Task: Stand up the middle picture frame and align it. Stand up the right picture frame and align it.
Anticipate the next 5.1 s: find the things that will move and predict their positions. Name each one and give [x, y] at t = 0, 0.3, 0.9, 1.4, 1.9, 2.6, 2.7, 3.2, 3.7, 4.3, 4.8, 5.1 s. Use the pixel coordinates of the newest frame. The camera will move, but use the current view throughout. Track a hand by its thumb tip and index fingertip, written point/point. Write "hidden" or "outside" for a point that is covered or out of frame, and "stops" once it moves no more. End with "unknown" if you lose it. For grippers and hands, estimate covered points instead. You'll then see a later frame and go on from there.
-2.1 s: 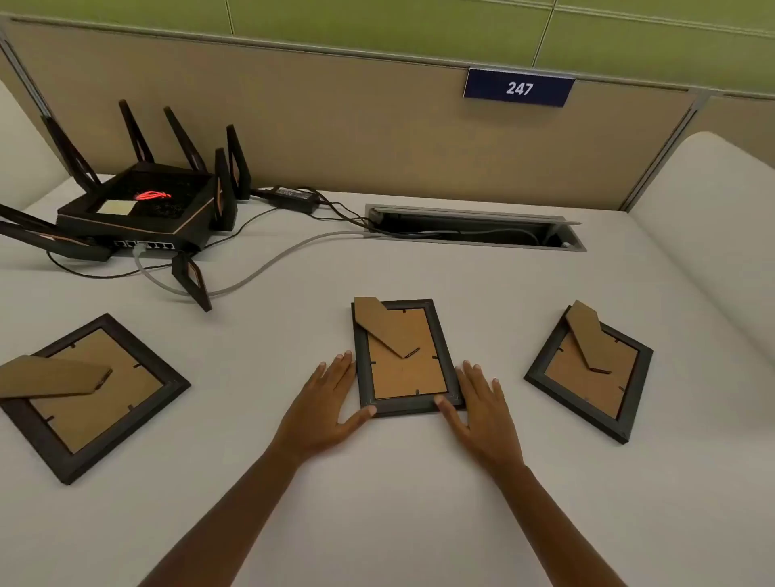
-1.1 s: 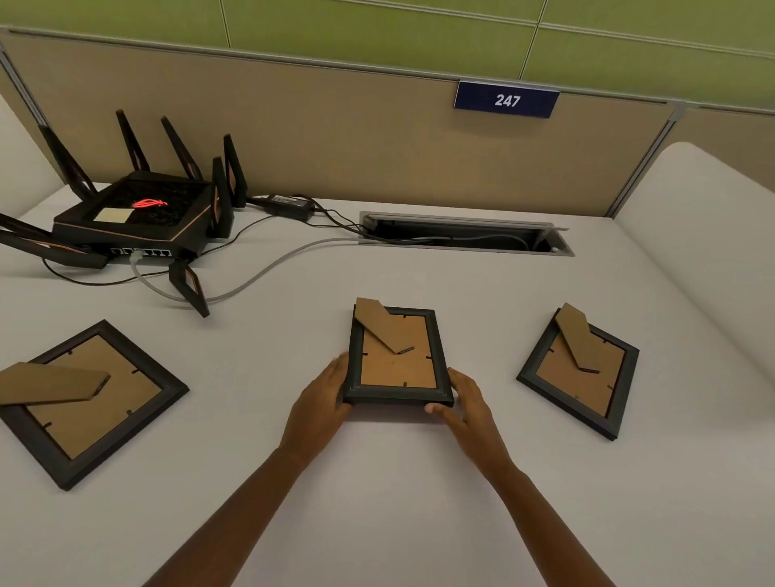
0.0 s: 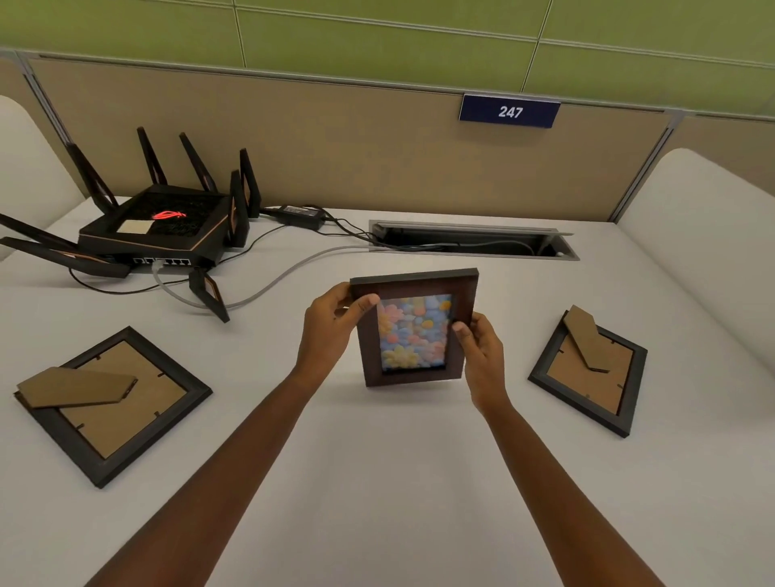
picture frame with birthday print: [590, 372] [590, 372] [590, 372] [590, 372] [590, 372] [590, 372] [590, 372] [600, 368] [611, 370] [618, 353] [624, 324] [620, 324]
left hand: [371, 293]/[368, 284] [342, 304]/[370, 322] [346, 305]/[388, 308] [353, 293]/[384, 300] [352, 302]/[383, 307] [469, 377]/[478, 340] [493, 383]/[495, 339] [560, 379]/[532, 358] [571, 348]/[548, 360] [577, 342]/[584, 347] [572, 303]/[586, 315] [535, 292]/[549, 319]
right hand: [456, 325]/[451, 321] [474, 313]/[465, 309] [458, 318]/[446, 317] [452, 310]/[442, 306] [449, 309]/[439, 307] [506, 357]/[512, 344] [528, 361]/[535, 349] [604, 390]/[633, 382] [617, 391]/[628, 376] [684, 386]/[666, 358] [664, 336]/[663, 323] [658, 331]/[665, 319]

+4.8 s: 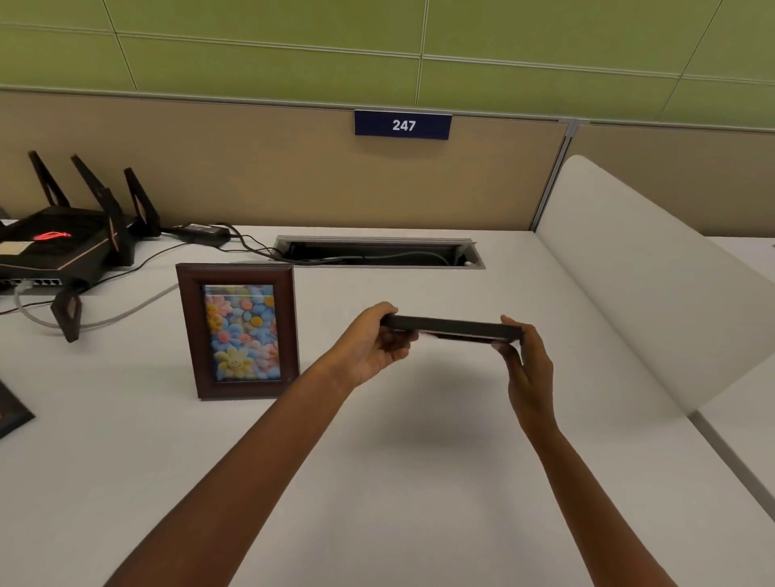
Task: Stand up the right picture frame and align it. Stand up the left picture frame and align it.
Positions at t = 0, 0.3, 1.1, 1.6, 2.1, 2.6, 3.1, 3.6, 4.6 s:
picture frame with birthday print: [452, 329] [456, 329] [421, 339] [413, 330] [413, 330] [404, 334] stops
left hand: [396, 309]/[407, 321] [358, 298]/[392, 327] [342, 305]/[368, 312] [342, 304]/[377, 309] [357, 301]/[349, 289] [353, 291]/[340, 244] [138, 311]/[114, 263] outside outside
right hand: [497, 340]/[496, 327] [492, 336]/[492, 322] [458, 334]/[452, 320] [446, 321]/[443, 312] [452, 319]/[461, 305] [402, 269]/[413, 243] [154, 312]/[173, 269] [12, 405]/[54, 365] outside

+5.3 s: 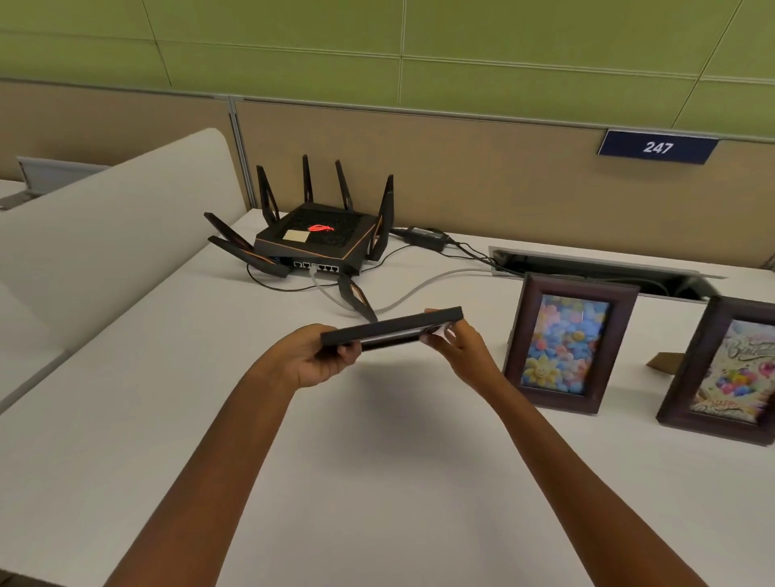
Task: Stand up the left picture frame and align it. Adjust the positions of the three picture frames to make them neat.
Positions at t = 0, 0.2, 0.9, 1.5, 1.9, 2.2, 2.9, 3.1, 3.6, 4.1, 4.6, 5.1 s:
picture frame with donut print: [392, 330] [407, 317] [439, 336] [433, 325] stops
left hand: [346, 341]/[364, 343] [365, 318]/[380, 334] [375, 299]/[411, 324] [373, 282]/[413, 301] [376, 282]/[412, 304] [379, 287]/[413, 306] [383, 332]/[389, 332] [391, 350]/[379, 335] [388, 378]/[374, 352] [484, 387]/[474, 355] [512, 387]/[498, 361] [474, 376]/[468, 345]
right hand: [423, 334]/[422, 316] [443, 324]/[440, 315] [474, 327]/[475, 319] [464, 318]/[466, 312] [461, 316]/[462, 315] [460, 317]/[462, 315] [452, 381]/[478, 357] [454, 391]/[478, 365] [462, 393]/[481, 370] [566, 400]/[567, 386] [603, 402]/[616, 381] [562, 388]/[578, 361]

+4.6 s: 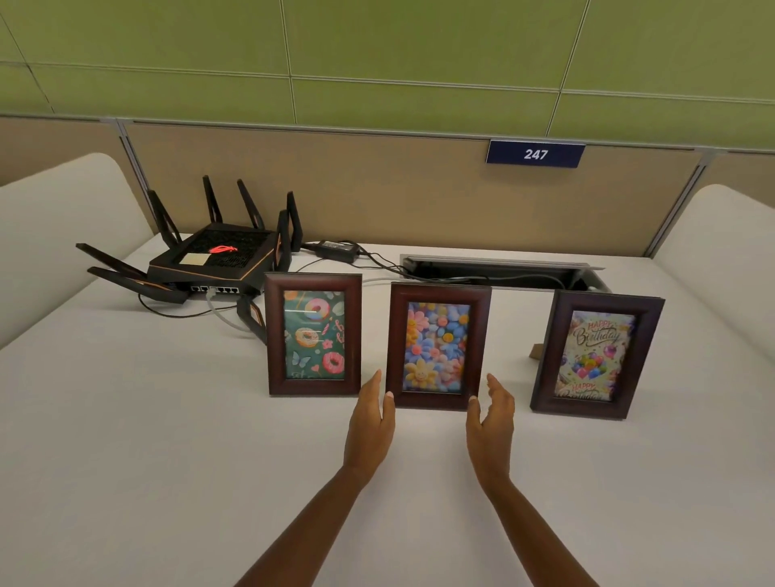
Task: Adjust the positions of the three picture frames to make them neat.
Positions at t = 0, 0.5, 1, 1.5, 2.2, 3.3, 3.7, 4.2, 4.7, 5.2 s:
picture frame with donut print: [314, 335] [314, 335] [318, 335] [294, 340] [115, 302] [92, 317] [86, 315] stops
left hand: [389, 394]/[380, 369] [351, 387]/[344, 357] [277, 355]/[269, 339] [223, 336]/[254, 350] [37, 292]/[92, 288] [7, 317]/[70, 315] [54, 316]/[48, 302] [235, 316]/[219, 288] [355, 317]/[353, 307] [386, 327]/[409, 332]
right hand: [474, 397]/[487, 376] [432, 389]/[446, 361] [347, 375]/[373, 349] [325, 378]/[333, 362] [160, 329]/[159, 316] [129, 339]/[140, 326] [163, 343]/[176, 318] [253, 304]/[264, 271] [424, 286]/[445, 259] [478, 328]/[489, 318]

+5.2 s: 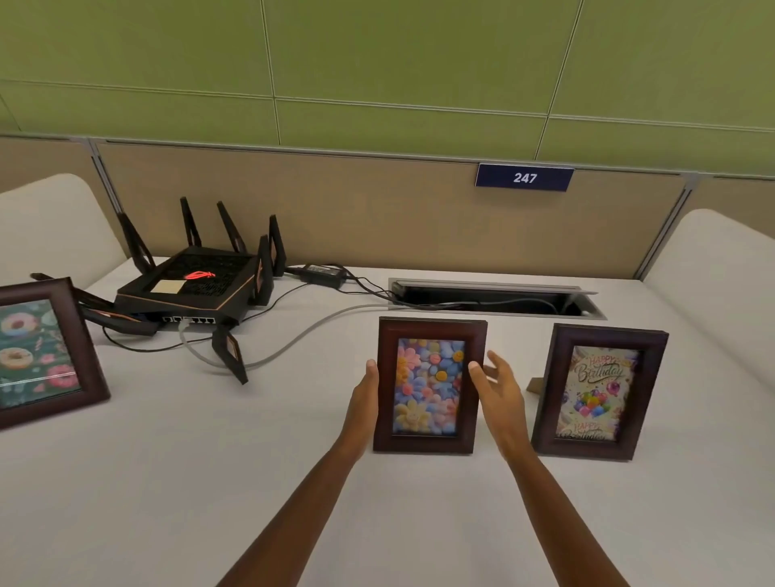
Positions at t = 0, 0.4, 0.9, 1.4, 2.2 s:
picture frame with flower print: [427, 386] [425, 388] [421, 348] [418, 301] [420, 308]
left hand: [374, 364]/[399, 368] [392, 370]/[410, 372] [388, 326]/[407, 329] [388, 280]/[404, 284] [394, 286]/[408, 291]
right hand: [473, 365]/[484, 352] [446, 390]/[442, 380] [440, 344]/[439, 333] [432, 295]/[432, 287] [435, 300]/[437, 294]

